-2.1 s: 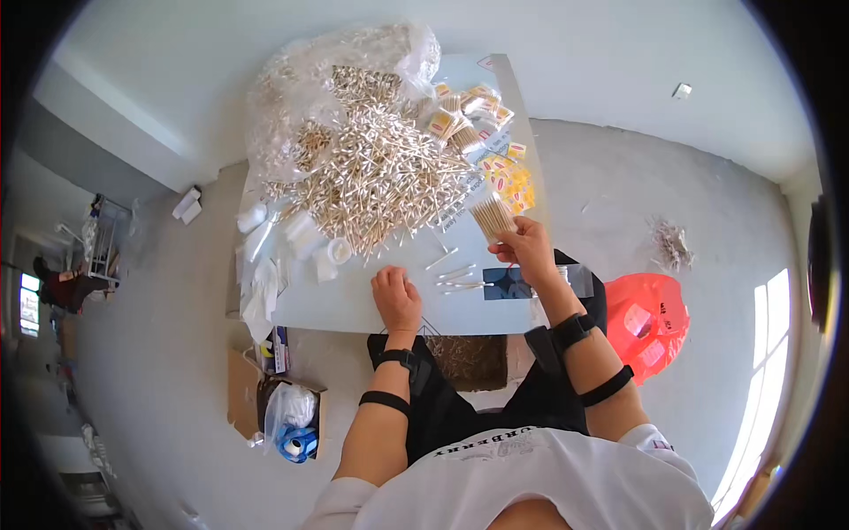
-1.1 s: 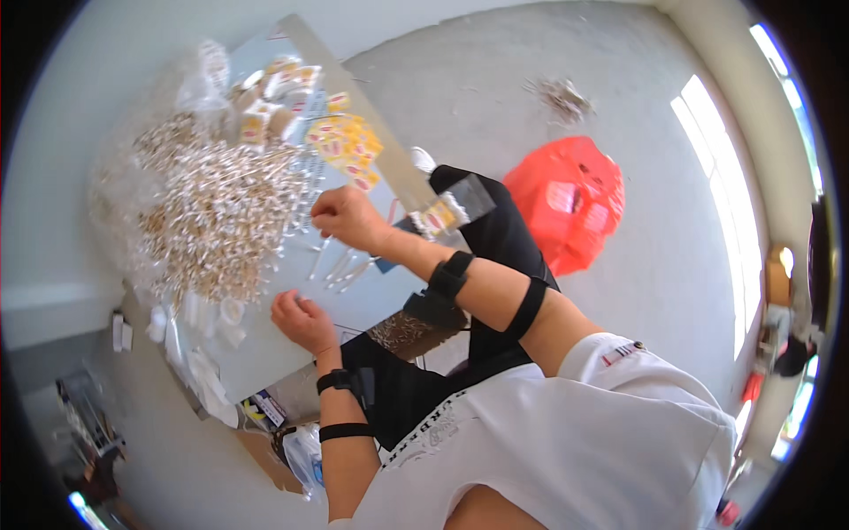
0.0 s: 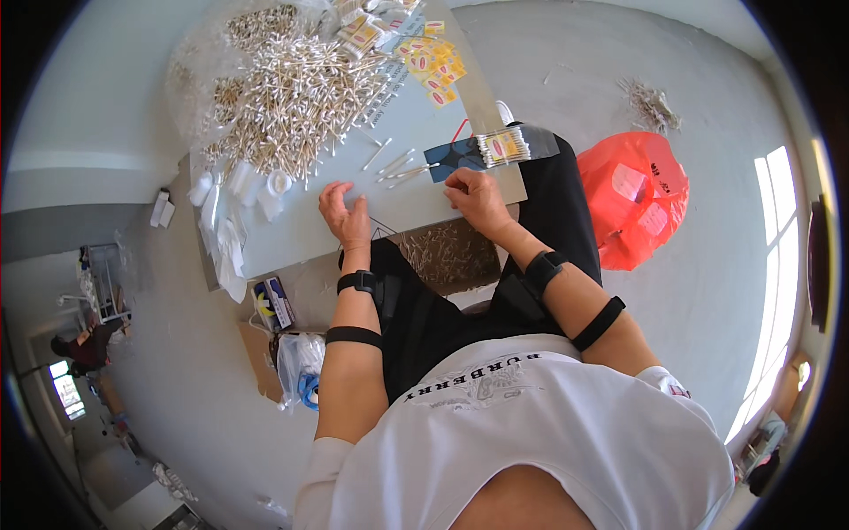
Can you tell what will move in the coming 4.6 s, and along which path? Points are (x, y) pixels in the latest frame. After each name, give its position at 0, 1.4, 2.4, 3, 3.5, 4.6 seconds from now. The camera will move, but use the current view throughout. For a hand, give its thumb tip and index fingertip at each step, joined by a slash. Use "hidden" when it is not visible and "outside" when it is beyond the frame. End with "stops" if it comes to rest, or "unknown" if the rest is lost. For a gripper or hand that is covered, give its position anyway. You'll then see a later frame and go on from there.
left hand: (360, 197)/(350, 185) (387, 185)/(388, 179) (395, 179)/(392, 172) (396, 182)/(393, 174) (370, 170)/(368, 161) (395, 160)/(388, 157)
right hand: (447, 191)/(448, 187) (433, 170)/(432, 170) (437, 188)/(433, 176) (431, 190)/(434, 180) (431, 181)/(438, 173) (433, 178)/(438, 173)

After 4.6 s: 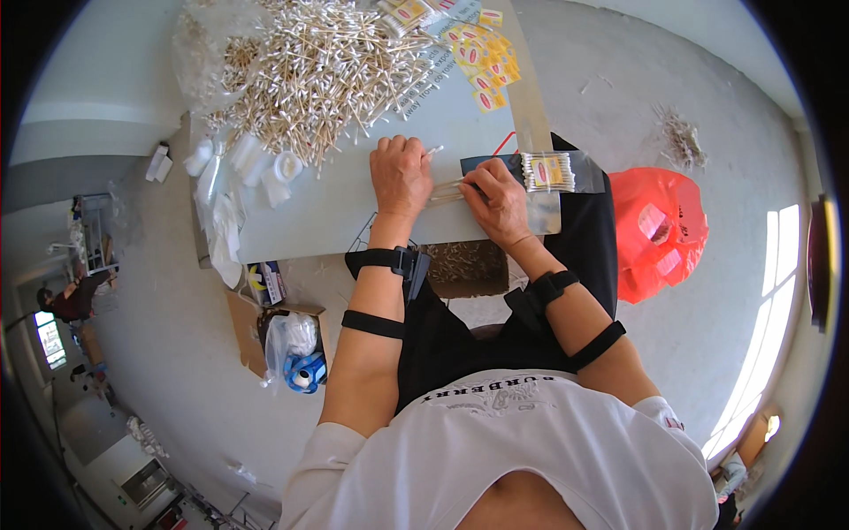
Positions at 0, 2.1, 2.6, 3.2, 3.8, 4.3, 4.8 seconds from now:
left hand: (425, 157)/(418, 153) (384, 145)/(387, 144) (414, 167)/(420, 160) (417, 156)/(410, 135) (437, 169)/(409, 137) (462, 204)/(430, 153) unknown
right hand: (465, 187)/(472, 184) (468, 186)/(471, 187) (479, 178)/(480, 165) (466, 152)/(463, 132) (478, 159)/(477, 137) (483, 182)/(478, 171) (473, 195)/(473, 190)

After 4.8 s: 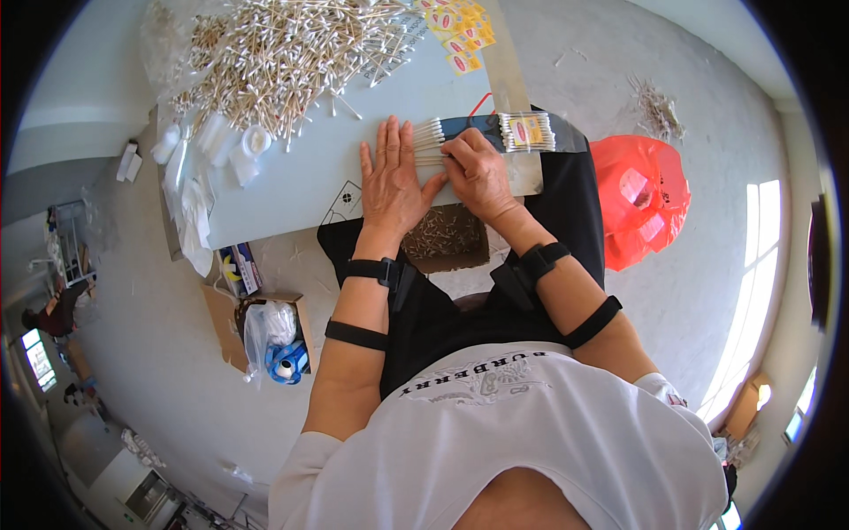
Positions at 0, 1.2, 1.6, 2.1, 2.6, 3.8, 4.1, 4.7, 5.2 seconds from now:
right hand: (449, 160)/(448, 154) (446, 153)/(445, 141) (443, 139)/(441, 127) (434, 149)/(434, 123) (391, 75)/(391, 68) (363, 79)/(367, 79) (401, 104)/(402, 104) (431, 106)/(428, 103) (439, 100)/(432, 89)

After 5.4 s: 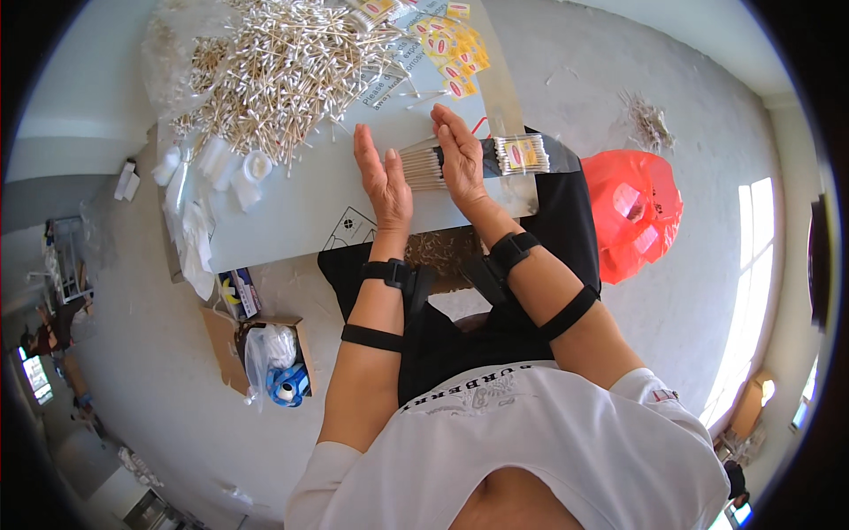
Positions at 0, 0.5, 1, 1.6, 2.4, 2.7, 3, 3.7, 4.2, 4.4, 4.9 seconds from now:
left hand: (395, 149)/(366, 124) (400, 158)/(387, 129) (437, 187)/(400, 143) (415, 170)/(393, 135) (395, 147)/(397, 147) (400, 156)/(380, 131) (407, 155)/(386, 130) unknown
right hand: (440, 128)/(435, 111) (455, 135)/(450, 122) (434, 149)/(435, 150) (481, 197)/(487, 194) (459, 222)/(462, 215) (453, 158)/(453, 133) (450, 151)/(447, 129) (455, 187)/(455, 182) (455, 183)/(456, 178) (454, 183)/(455, 177) (449, 175)/(448, 167)

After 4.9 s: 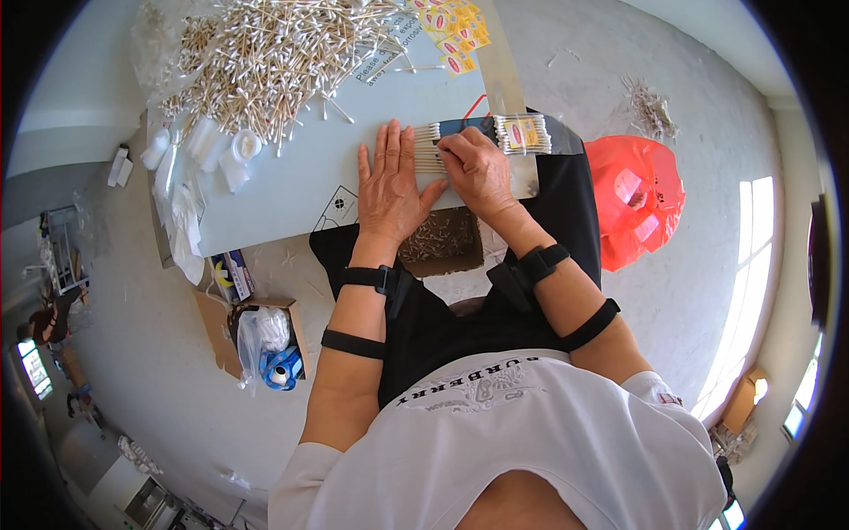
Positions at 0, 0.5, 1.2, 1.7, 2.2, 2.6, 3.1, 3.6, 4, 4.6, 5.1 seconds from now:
clear swab bag with yellow label: (525, 134) (525, 134) (525, 134) (507, 134) (505, 134) (520, 133) (514, 135) (509, 135) (519, 136) (526, 134) (533, 133)
row of wooden cotton swabs: (427, 148) (427, 148) (429, 148) (457, 137) (487, 134) (482, 131) (483, 135) (490, 134) (508, 135) hidden hidden
right hand: (445, 153)/(444, 146) (443, 151)/(443, 140) (447, 162)/(438, 129) (511, 137)/(513, 106) (509, 137)/(510, 105) (553, 115)/(564, 93) (533, 107)/(520, 110) (535, 107)/(518, 113) (537, 108)/(518, 113) (546, 110)/(531, 113) (554, 94)/(566, 79)

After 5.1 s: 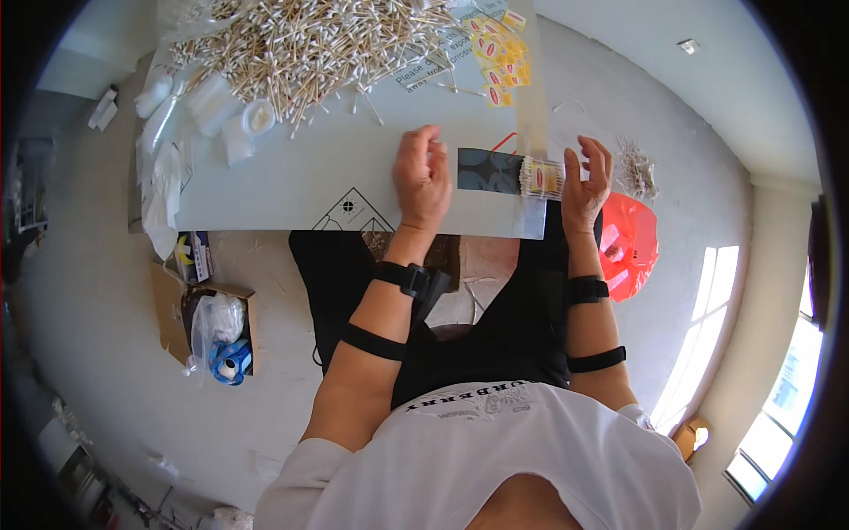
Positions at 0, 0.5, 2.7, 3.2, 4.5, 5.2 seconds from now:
small bunch of wooden cotton swabs: hidden hidden (428, 150) (427, 146) (437, 167) (426, 171)
left hand: (442, 145)/(436, 130) (357, 130)/(351, 131) (412, 157)/(405, 115) (418, 159)/(415, 131) (426, 159)/(423, 130) (390, 147)/(384, 122)
right hand: (576, 148)/(592, 137) (464, 100)/(468, 92) (433, 102)/(436, 103) (443, 135)/(444, 133) (449, 154)/(449, 135) (418, 103)/(419, 102)

